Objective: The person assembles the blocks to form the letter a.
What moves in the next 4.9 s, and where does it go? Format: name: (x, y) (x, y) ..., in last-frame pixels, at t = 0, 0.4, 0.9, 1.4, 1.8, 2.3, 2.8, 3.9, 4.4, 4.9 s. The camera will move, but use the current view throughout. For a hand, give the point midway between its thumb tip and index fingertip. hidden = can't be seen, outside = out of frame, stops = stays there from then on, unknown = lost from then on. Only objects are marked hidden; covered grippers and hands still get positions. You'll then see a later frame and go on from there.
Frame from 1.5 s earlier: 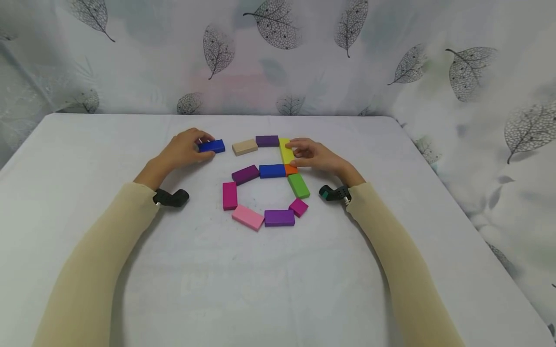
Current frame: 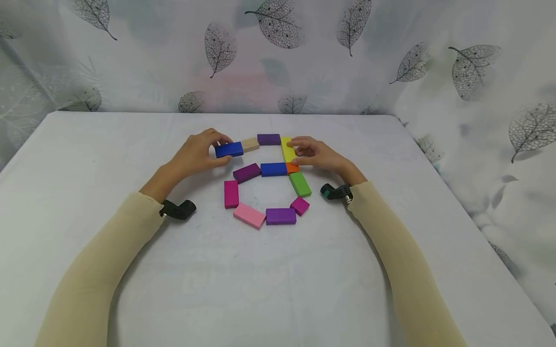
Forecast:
blue rectangular block: (228, 150) (242, 156) (262, 162) (282, 174) (298, 181) (311, 193) (324, 207) (321, 220) stops
left hand: (232, 152) (245, 158) (265, 165) (285, 174) (299, 182) (315, 194) (327, 208) (324, 222) (315, 206) (303, 204)

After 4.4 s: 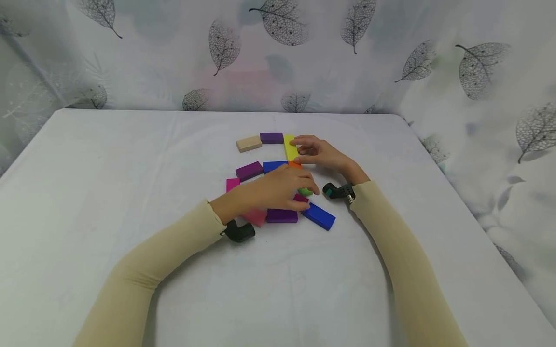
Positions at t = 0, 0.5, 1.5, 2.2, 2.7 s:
left hand: (314, 203) (302, 201) (306, 205) (290, 218) (298, 211)

